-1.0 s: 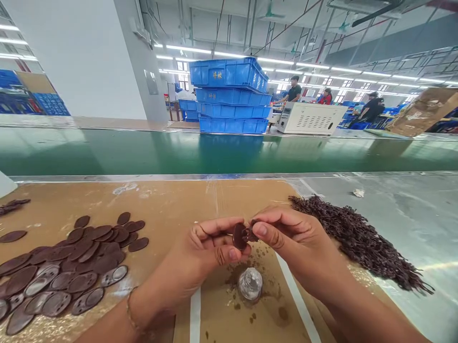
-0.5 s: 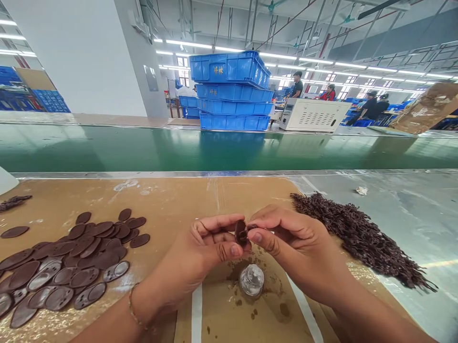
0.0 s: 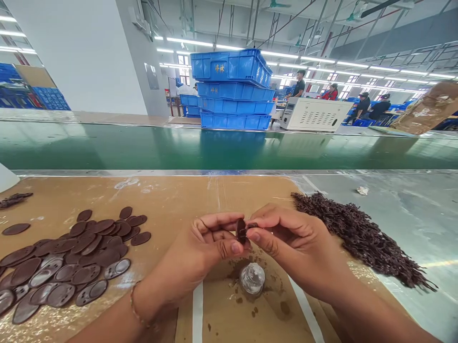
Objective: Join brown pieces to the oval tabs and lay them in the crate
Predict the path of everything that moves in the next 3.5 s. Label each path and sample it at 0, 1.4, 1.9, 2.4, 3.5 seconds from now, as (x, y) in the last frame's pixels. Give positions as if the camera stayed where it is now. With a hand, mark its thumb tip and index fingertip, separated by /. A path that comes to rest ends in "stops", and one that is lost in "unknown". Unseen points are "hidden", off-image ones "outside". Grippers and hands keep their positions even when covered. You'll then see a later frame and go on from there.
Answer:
left hand: (249, 245)/(244, 218) (255, 250)/(255, 228) (256, 249)/(254, 226) stops
right hand: (250, 233)/(249, 236) (246, 237)/(252, 248) (247, 237)/(253, 246) (246, 237)/(251, 246) (250, 232)/(241, 225)

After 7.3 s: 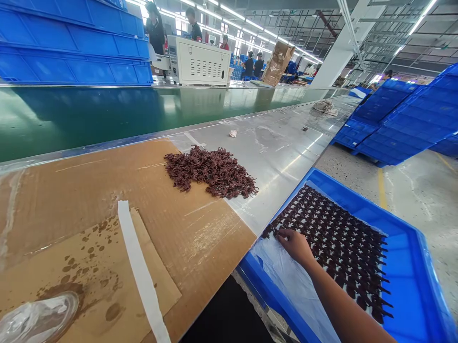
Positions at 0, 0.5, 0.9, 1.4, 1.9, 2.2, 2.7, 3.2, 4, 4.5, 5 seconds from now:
small brown pronged piece: hidden hidden hidden hidden (177, 165) (125, 184) (101, 221) outside outside outside outside
right hand: (276, 234)/(278, 234) (294, 208)/(294, 207) (191, 177)/(189, 183) (179, 186)/(181, 187) (183, 174)/(177, 170) (108, 183)/(123, 171) (99, 220)/(102, 220) outside outside outside outside

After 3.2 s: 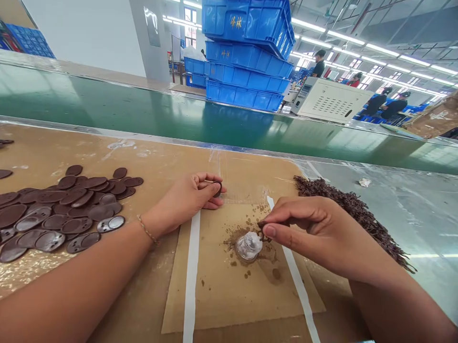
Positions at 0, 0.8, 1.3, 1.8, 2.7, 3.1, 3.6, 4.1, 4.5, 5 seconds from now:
brown oval tab: (218, 189) (218, 190) (218, 190) (218, 190) (220, 182) (238, 184) (250, 203) stops
small brown pronged piece: (263, 230) (250, 238) (249, 237) (251, 234) (264, 214) (278, 201) (274, 197) (264, 200) (263, 200) (258, 204)
left hand: (224, 183)/(222, 183) (227, 184)/(224, 184) (227, 184)/(223, 184) (228, 183)/(224, 184) (231, 182)/(225, 175) (241, 194)/(243, 170) (258, 216)/(262, 188) (256, 221)/(259, 191) stops
right hand: (263, 232)/(260, 235) (254, 242)/(252, 249) (253, 239)/(255, 249) (254, 237)/(253, 245) (264, 210)/(265, 216) (283, 195)/(277, 201) (277, 197)/(274, 199) (265, 205)/(263, 207) (264, 208)/(265, 209) (262, 212)/(262, 209)

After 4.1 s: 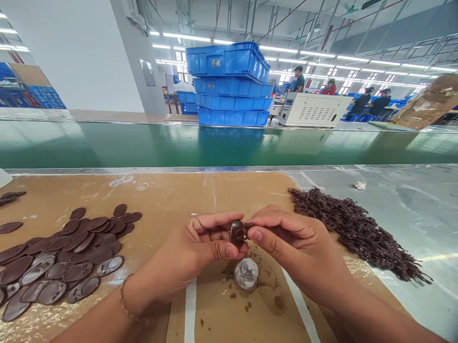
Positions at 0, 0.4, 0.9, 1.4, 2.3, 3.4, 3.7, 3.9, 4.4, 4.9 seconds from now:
brown oval tab: (237, 232) (236, 233) (235, 234) (237, 234) (213, 239) (226, 242) stops
small brown pronged piece: (247, 230) (247, 230) (243, 233) (241, 230) (216, 230) (228, 233) stops
left hand: (243, 252)/(246, 219) (243, 249)/(244, 216) (242, 251)/(243, 219) (243, 245)/(244, 221) (225, 231)/(210, 226) (239, 240)/(220, 234) (240, 240)/(223, 234) (240, 242)/(224, 234) (239, 235)/(223, 233) (238, 238)/(223, 232)
right hand: (250, 235)/(246, 237) (249, 237)/(248, 240) (248, 241)/(246, 239) (241, 234)/(245, 244) (215, 232)/(231, 252) (229, 237)/(242, 257) (231, 232)/(242, 252) stops

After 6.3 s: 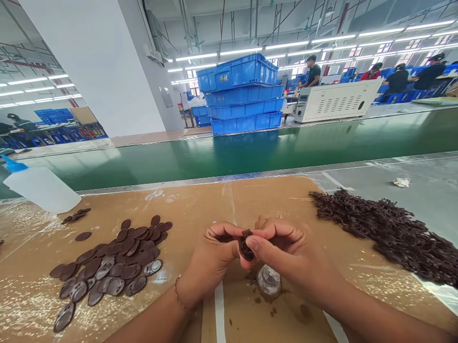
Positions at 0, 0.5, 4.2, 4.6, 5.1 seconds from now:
right hand: (248, 241)/(262, 261) (247, 240)/(263, 259) (357, 231)/(350, 230) (353, 216)/(351, 220) (273, 243)/(270, 244)

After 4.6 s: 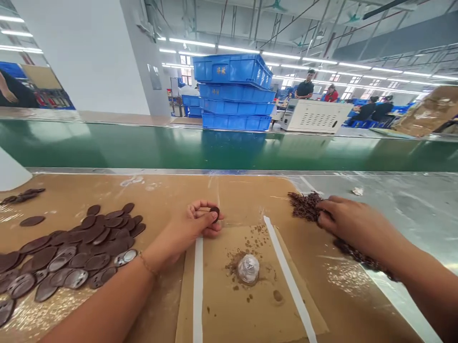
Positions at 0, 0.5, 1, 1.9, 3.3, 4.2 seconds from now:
brown oval tab: (214, 213) (211, 212) (210, 209) (209, 207) (241, 226) (238, 225)
small brown pronged piece: hidden (256, 235) (247, 260) (248, 260) (257, 218) (247, 222)
left hand: (223, 211)/(217, 208) (221, 209)/(211, 208) (217, 204)/(217, 200) (219, 204)/(213, 202) (245, 241)/(247, 213) (245, 239)/(246, 212)
right hand: (322, 215)/(320, 219) (259, 233)/(255, 235) (247, 264)/(249, 272) (250, 266)/(253, 272) (258, 217)/(256, 216) (249, 226)/(248, 224)

